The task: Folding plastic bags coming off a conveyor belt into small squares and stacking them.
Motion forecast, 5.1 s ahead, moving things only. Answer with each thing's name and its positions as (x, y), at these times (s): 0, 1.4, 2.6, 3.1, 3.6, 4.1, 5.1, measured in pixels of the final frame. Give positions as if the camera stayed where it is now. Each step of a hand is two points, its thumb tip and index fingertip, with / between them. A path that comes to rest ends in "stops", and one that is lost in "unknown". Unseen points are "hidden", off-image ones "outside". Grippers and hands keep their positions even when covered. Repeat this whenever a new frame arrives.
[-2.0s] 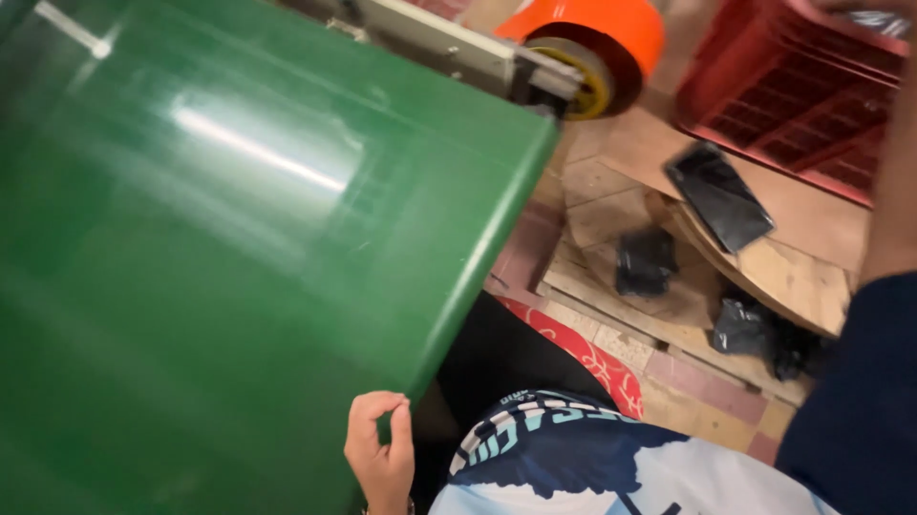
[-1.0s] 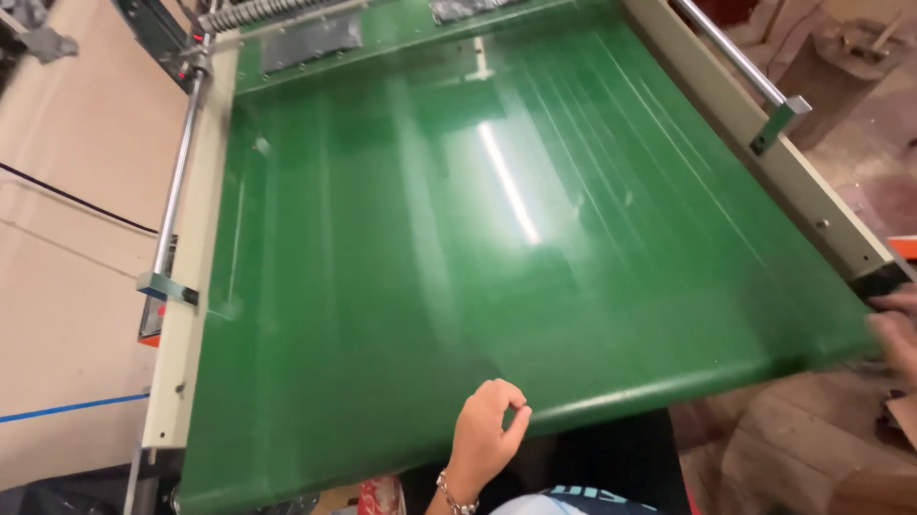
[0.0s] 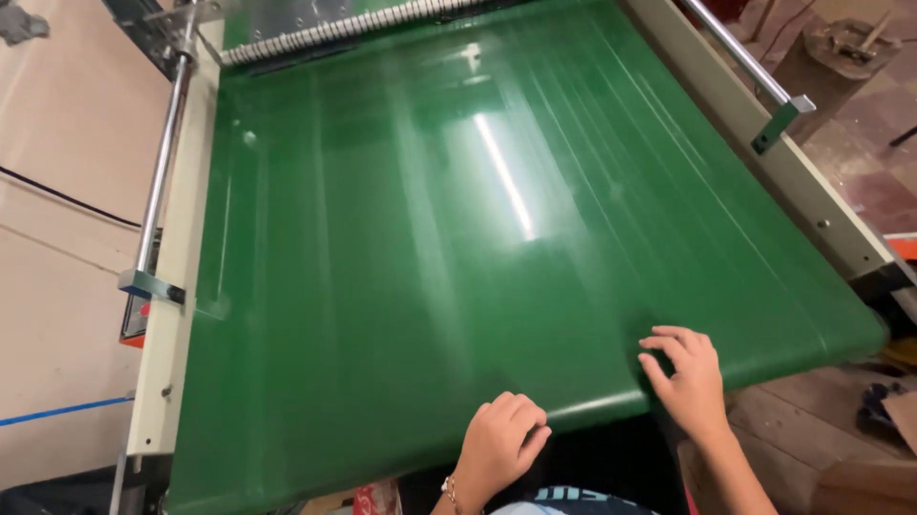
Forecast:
dark grey plastic bag: hidden (618, 278) (574, 296) (571, 287) (574, 290) (589, 318) (576, 325)
left hand: (544, 428)/(537, 430) (603, 431)/(610, 386) (476, 259)/(469, 267) (472, 252)/(463, 245) (535, 346)/(534, 315) (501, 380)/(493, 338) (529, 409)/(517, 381)
right hand: (645, 357)/(644, 346) (721, 342)/(771, 332) (612, 247)/(635, 249) (593, 233)/(608, 217) (600, 234)/(592, 222) (670, 340)/(651, 334) (581, 358)/(585, 313)

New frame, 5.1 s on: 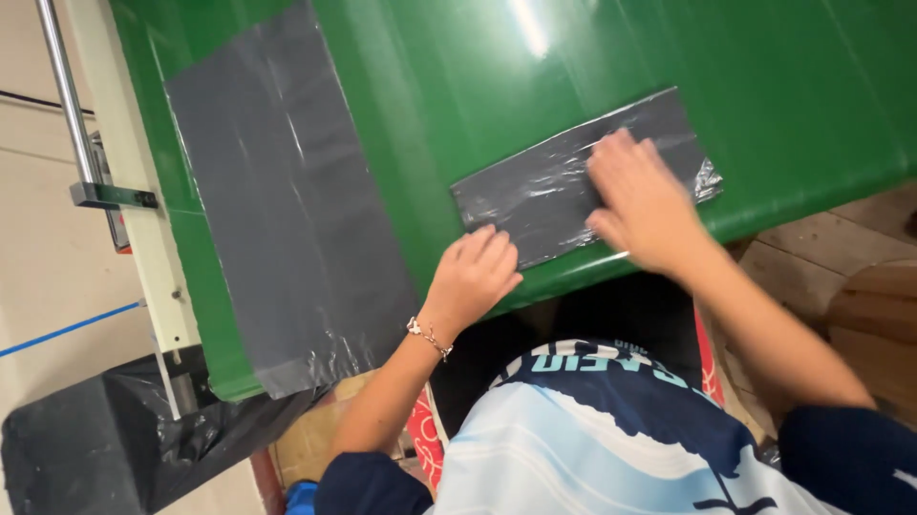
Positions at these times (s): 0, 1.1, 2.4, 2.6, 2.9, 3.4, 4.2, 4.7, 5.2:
dark grey plastic bag: (573, 183) (629, 166) (620, 161) stops
dark grey plastic bag: (287, 200) (287, 200) (325, 259) (323, 264) (318, 253) (315, 250) (367, 163) (377, 164) (374, 157)
left hand: (526, 277)/(513, 248) (590, 145)/(556, 125) (339, 352)/(326, 340) (314, 362)/(319, 346) (322, 379)/(301, 343) (248, 387)/(256, 375) (215, 184)/(219, 187) (236, 169)/(193, 161) (319, 211)/(303, 187)
right hand: (585, 215)/(592, 159) (675, 234)/(670, 220) (420, 349)/(340, 327) (383, 367)/(340, 324) (355, 295)/(340, 297) (390, 270)/(360, 286) (368, 103)/(370, 94) (336, 82)/(320, 36) (343, 87)/(336, 54)

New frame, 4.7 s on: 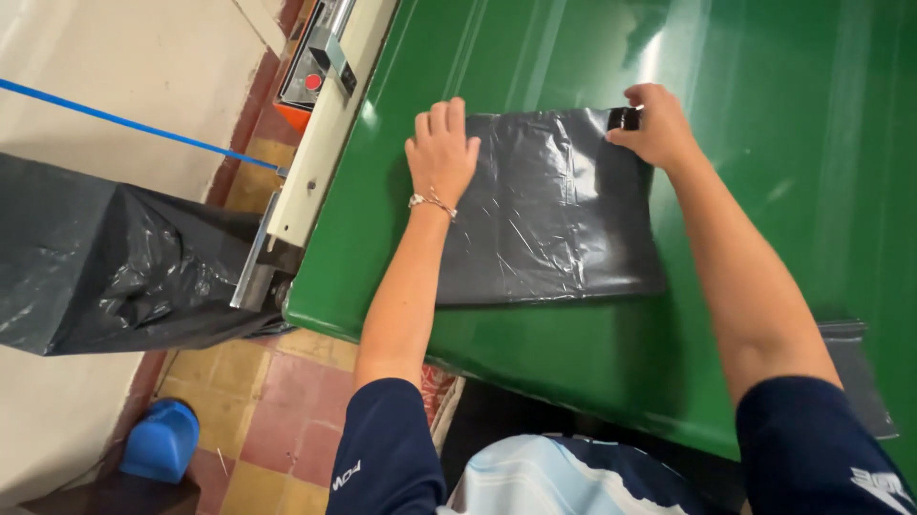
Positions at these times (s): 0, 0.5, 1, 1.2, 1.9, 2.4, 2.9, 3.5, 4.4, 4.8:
dark grey plastic bag: (857, 375) (857, 375) (857, 375) (857, 375) (857, 375) (857, 375) (857, 375) (843, 397) outside outside
dark grey plastic bag: (547, 207) (547, 199) (539, 246) (539, 247) (587, 279) (580, 256) (637, 285) (817, 378) outside outside
left hand: (475, 138)/(458, 108) (520, 225)/(526, 198) (460, 262)/(459, 236) (428, 271)/(442, 235) (560, 359)/(546, 353) (550, 237)/(534, 251) (647, 292)/(633, 286) (827, 342)/(794, 318) outside outside
right hand: (611, 136)/(628, 94) (597, 139)/(611, 109) (626, 272)/(622, 274) (628, 274)/(621, 275) (551, 357)/(542, 343) (622, 286)/(613, 282) (677, 332)/(708, 303) (885, 424)/outside outside outside

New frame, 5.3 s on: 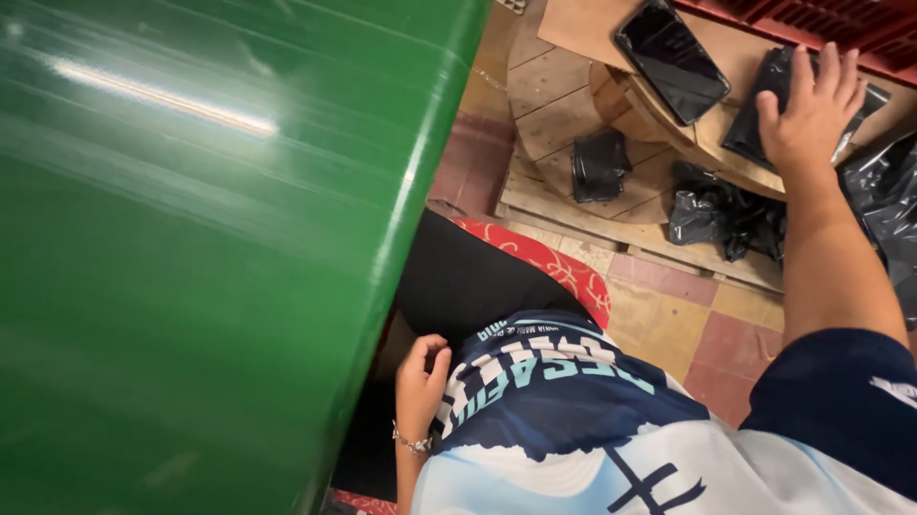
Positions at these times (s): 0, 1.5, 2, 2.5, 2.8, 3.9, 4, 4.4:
dark grey plastic bag: hidden outside outside outside outside (139, 206) (137, 213) (159, 212)

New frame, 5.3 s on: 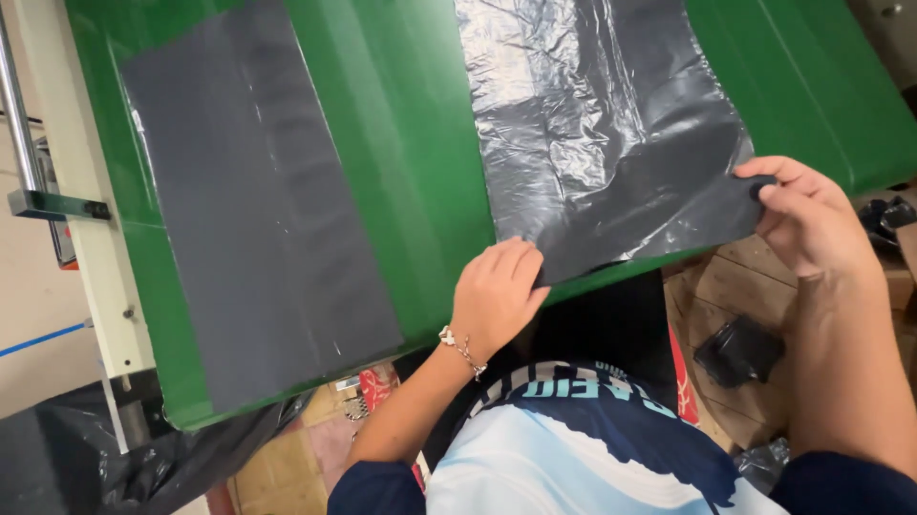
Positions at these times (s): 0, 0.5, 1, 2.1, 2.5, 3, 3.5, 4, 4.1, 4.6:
dark grey plastic bag: (602, 129) (619, 104) (655, 158) (582, 84) (568, 73) (575, 64) (571, 100) (578, 111) (588, 109) (572, 119)
left hand: (542, 284)/(539, 265) (668, 296)/(662, 290) (583, 267)/(598, 273) (457, 9)/(460, 49) (460, 60)/(448, 72) (555, 93)/(541, 61) (531, 132)/(516, 86) (450, 135)/(454, 107) (502, 120)/(503, 95) (522, 193)/(496, 127)
right hand: (760, 187)/(744, 172) (785, 76)/(764, 73) (801, 151)/(803, 148) (685, 17)/(695, 18) outside/(679, 3) outside (670, 77)/(660, 65) (669, 139)/(661, 114) (624, 125)/(621, 85) (619, 109)/(652, 50)

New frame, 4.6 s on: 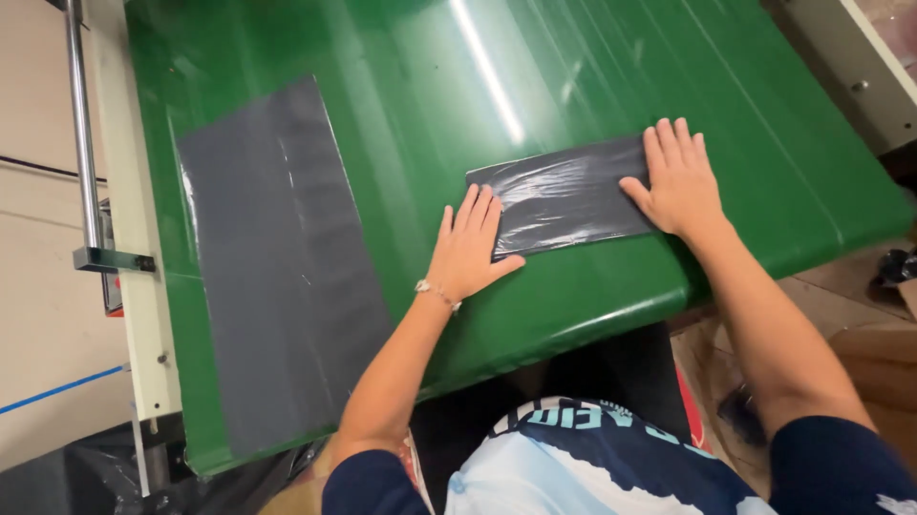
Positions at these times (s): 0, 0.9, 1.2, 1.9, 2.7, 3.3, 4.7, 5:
dark grey plastic bag: (570, 193) (622, 197) (610, 196) (555, 234) stops
dark grey plastic bag: (279, 269) (279, 269) (279, 269) (308, 304) (302, 300) (364, 281) (360, 285) (366, 288)
left hand: (528, 259)/(502, 199) (576, 184)/(555, 190) (569, 188)/(539, 182) (343, 407)/(321, 386) (224, 443)/(231, 418) (220, 322)/(221, 321) (295, 344)/(278, 316) (286, 370)/(265, 344)
right hand: (616, 182)/(643, 131) (650, 219)/(641, 214) (662, 230)/(669, 220) (393, 412)/(336, 360) (379, 341)/(346, 346) (403, 232)/(396, 224) (377, 249)/(359, 250) (413, 277)/(402, 283)

